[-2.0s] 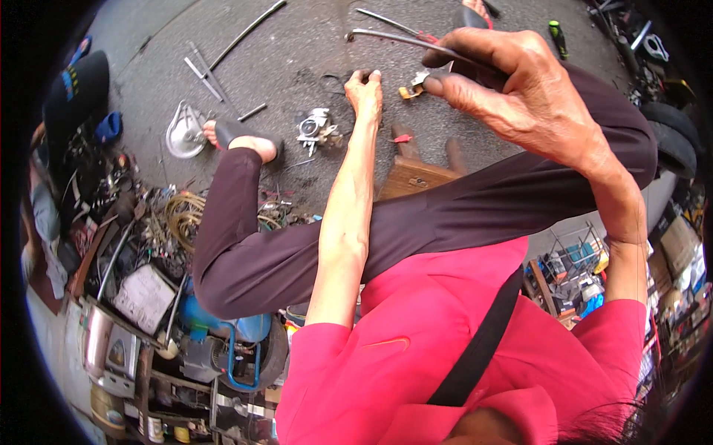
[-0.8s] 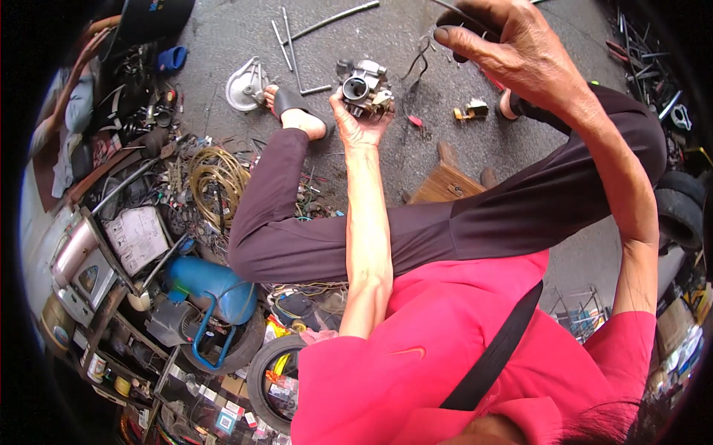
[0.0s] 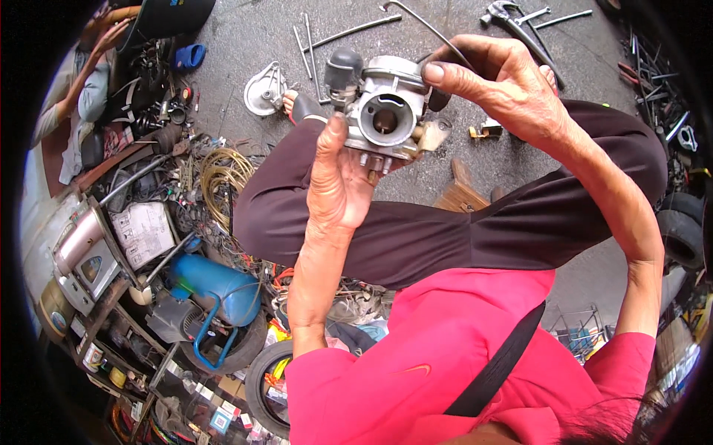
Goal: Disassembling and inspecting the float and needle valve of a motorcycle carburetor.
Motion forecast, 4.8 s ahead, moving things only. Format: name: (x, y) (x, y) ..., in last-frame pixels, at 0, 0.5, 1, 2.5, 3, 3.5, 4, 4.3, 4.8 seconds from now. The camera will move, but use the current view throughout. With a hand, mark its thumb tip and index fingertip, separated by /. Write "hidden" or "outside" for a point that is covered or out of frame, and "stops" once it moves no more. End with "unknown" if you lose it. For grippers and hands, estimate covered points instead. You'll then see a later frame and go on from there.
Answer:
silver motorcycle carburetor: (387, 111) (379, 128) (385, 124) (406, 143) (375, 128) (378, 138) (383, 146) stops
air blow gun with bent metal nozzle: (463, 60) (449, 91) (452, 84) (446, 79) (451, 96) (453, 110) (453, 117) (442, 116) (453, 117)
left hand: (323, 119)/(365, 100) (363, 148)/(387, 135) (361, 143)/(389, 132) (315, 146)/(385, 117) (367, 148)/(387, 118) (340, 136)/(373, 113) (366, 131)/(386, 122) (354, 135)/(376, 126) (370, 132)/(384, 126)
right hand: (429, 75)/(430, 77) (423, 105)/(421, 104) (425, 99)/(426, 101) (412, 93)/(406, 91) (425, 110)/(424, 112) (426, 130)/(418, 126) (428, 136)/(424, 134) (419, 136)/(414, 131) (423, 136)/(424, 136)

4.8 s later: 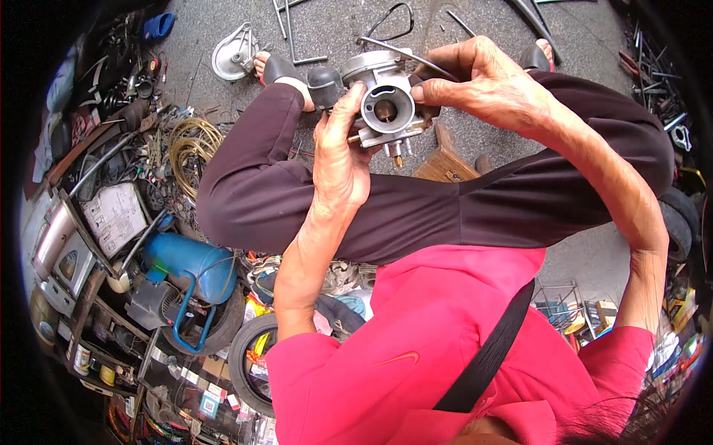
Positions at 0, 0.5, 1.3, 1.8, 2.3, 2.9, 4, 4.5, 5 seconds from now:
silver motorcycle carburetor: (382, 102) (384, 104) (390, 124) (380, 104) (355, 79) (372, 76) (399, 85) (404, 64) (406, 65)
air blow gun with bent metal nozzle: (451, 77) (451, 78) (485, 33) (449, 27) (439, 98) (433, 115) (454, 39) (467, 38) (469, 37)
thin black rubber gasket: hidden hidden hidden hidden hidden hidden (409, 73) (418, 50) (419, 53)
left hand: (351, 90)/(367, 84) (350, 93)/(371, 84) (413, 168)/(352, 96) (333, 94)/(368, 81) (326, 87)/(342, 75) (350, 78)/(351, 67) (314, 78)/(378, 90) (353, 105)/(362, 82) (372, 104)/(359, 91)
right hand: (415, 95)/(414, 96) (416, 96)/(413, 97) (450, 55)/(430, 42) (410, 44)/(423, 44) (423, 112)/(412, 92) (412, 126)/(396, 80) (414, 37)/(440, 62) (442, 23)/(455, 54) (440, 20)/(449, 49)

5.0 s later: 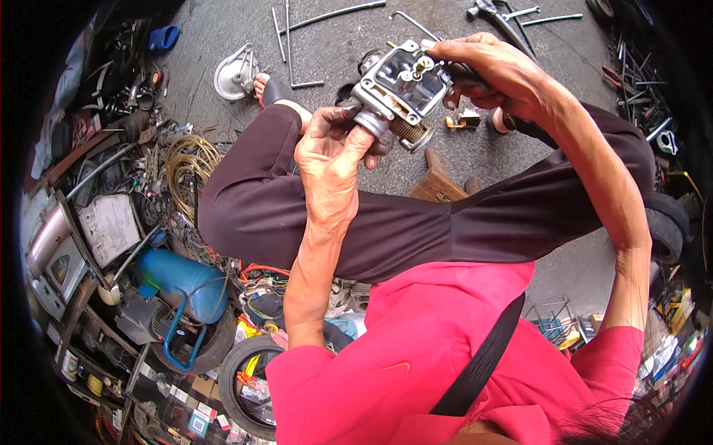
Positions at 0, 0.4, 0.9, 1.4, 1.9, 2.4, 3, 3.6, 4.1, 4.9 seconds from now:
silver motorcycle carburetor: (399, 91) (392, 95) (383, 25) outside (305, 13) (310, 63) (330, 51) (357, 59) (357, 50) outside
air blow gun with bent metal nozzle: (457, 63) (448, 62) outside outside outside outside (435, 77) (441, 107) (463, 82) (420, 42)
thin black rubber gasket: (411, 80) (400, 86) (390, 18) outside (272, 27) hidden hidden (333, 50) (349, 26) outside
left hand: (368, 127)/(355, 116) (369, 126)/(348, 117) (315, 80)/(329, 56) outside (201, 56)/(305, 6) (224, 66)/(333, 29) (203, 102)/(310, 35) (251, 46)/(355, 34) (260, 46)/(349, 28) (195, 59)/outside
right hand: (431, 48)/(438, 76) (422, 53)/(423, 76) outside/(452, 9) outside outside/(415, 4) outside (461, 88)/(380, 8) (464, 111)/(417, 66) (471, 94)/(443, 55) (434, 55)/(426, 17)

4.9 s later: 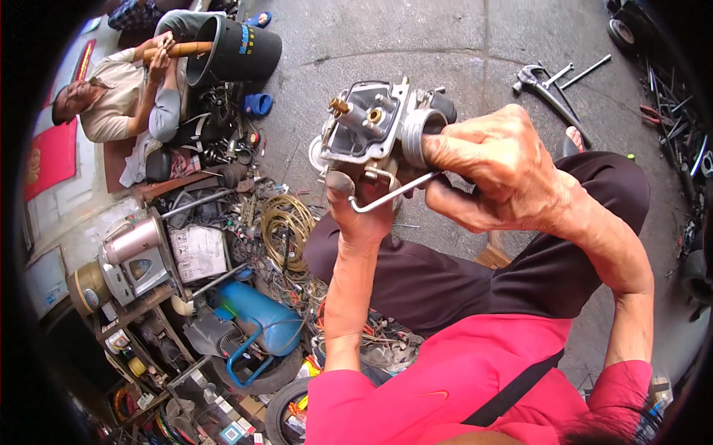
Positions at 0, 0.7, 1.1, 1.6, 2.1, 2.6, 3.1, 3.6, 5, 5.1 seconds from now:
silver motorcycle carburetor: (377, 128) (374, 128) (397, 135) (401, 128) (401, 138) (426, 143) (438, 147) (446, 145) (445, 154) (447, 152)
air blow gun with bent metal nozzle: (436, 174) (437, 193) (457, 196) (463, 194) (456, 219) (533, 93) (527, 104) (519, 94) (480, 90) (483, 90)
thin black rubber gasket: (363, 121) (367, 131) (399, 134) (406, 128) (401, 141) (429, 145) (442, 150) (453, 148) (452, 158) (455, 156)
left hand: (313, 179)/(361, 122) (307, 195)/(352, 117) (332, 190)/(379, 110) (329, 182)/(386, 110) (322, 171)/(380, 114) (346, 160)/(410, 118) (364, 155)/(428, 105) (412, 154)/(444, 118) (425, 155)/(437, 128) (423, 151)/(437, 126)
right hand: (447, 177)/(435, 159) (446, 192)/(445, 176) (463, 192)/(443, 174) (462, 193)/(441, 174) (457, 205)/(446, 188) (483, 92)/(473, 84) (471, 112)/(463, 97) (474, 107)/(474, 106) (438, 119)/(471, 113) (439, 116)/(472, 112)

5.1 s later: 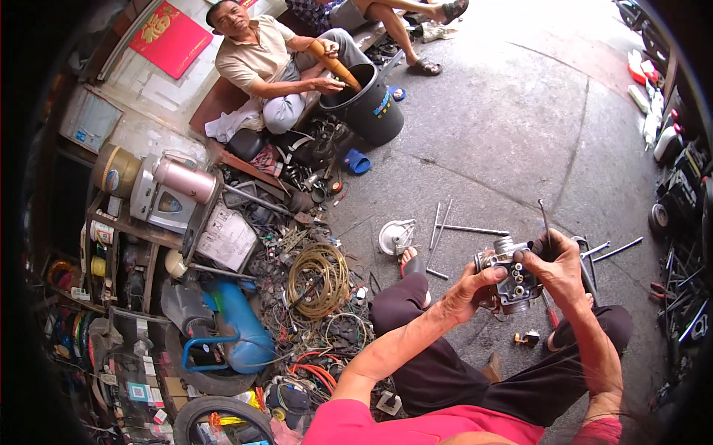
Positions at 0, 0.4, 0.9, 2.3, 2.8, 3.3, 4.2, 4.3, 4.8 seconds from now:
silver motorcycle carburetor: (513, 277) (515, 278) (506, 268) (515, 277) (515, 280) (517, 274) (500, 264) stops
thin black rubber gasket: (516, 281) (517, 282) (509, 273) (520, 285) (518, 288) (518, 276) (501, 267) stops
left hand: (502, 270)/(511, 258) (502, 258)/(513, 256) (489, 255)/(510, 252) (498, 270)/(511, 256) (494, 273)/(509, 258) (483, 248)/(505, 250) (466, 259)/(488, 245) (467, 262)/(490, 246) (473, 268)/(491, 248)
right hand: (519, 253)/(538, 258) (521, 254)/(537, 257) (522, 255)/(532, 252) (526, 255)/(540, 254) (522, 259)/(538, 256) (532, 244)/(537, 248) (534, 261)/(530, 241) (531, 263)/(529, 242) (528, 266)/(528, 246)

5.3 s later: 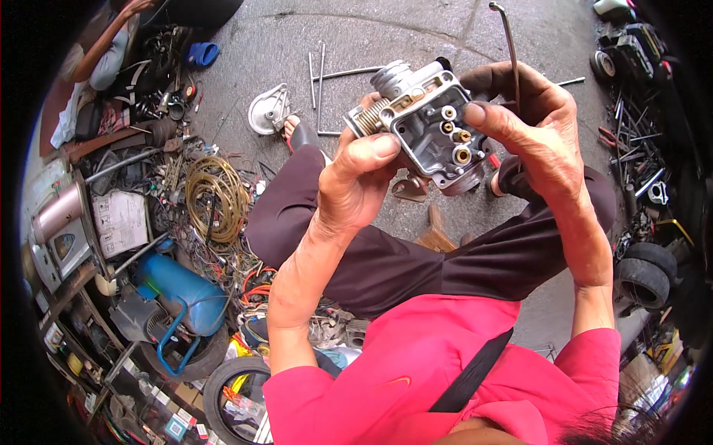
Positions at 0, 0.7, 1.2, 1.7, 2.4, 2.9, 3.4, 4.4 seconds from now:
silver motorcycle carburetor: (431, 129) (435, 128) (437, 129) (432, 133) (429, 141) (423, 128) (416, 132) (401, 175)
air blow gun with bent metal nozzle: (517, 105) (527, 100) (525, 99) (520, 105) (515, 113) (517, 109) (541, 129) (569, 127)
thin black rubber gasket: (440, 135) (446, 130) (452, 130) (441, 128) (434, 141) (430, 138) (484, 161) (521, 132)
left hand: (384, 144)/(403, 96) (411, 159)/(413, 98) (406, 158)/(411, 99) (367, 127)/(409, 108) (360, 123)/(399, 94) (363, 123)/(384, 92) (376, 123)/(388, 106) (394, 158)/(396, 164)
right hand: (470, 116)/(468, 81) (487, 110)/(483, 84) (490, 115)/(490, 97) (477, 109)/(482, 99) (472, 116)/(468, 102) (473, 121)/(471, 110) (505, 145)/(498, 129) (545, 125)/(543, 121)

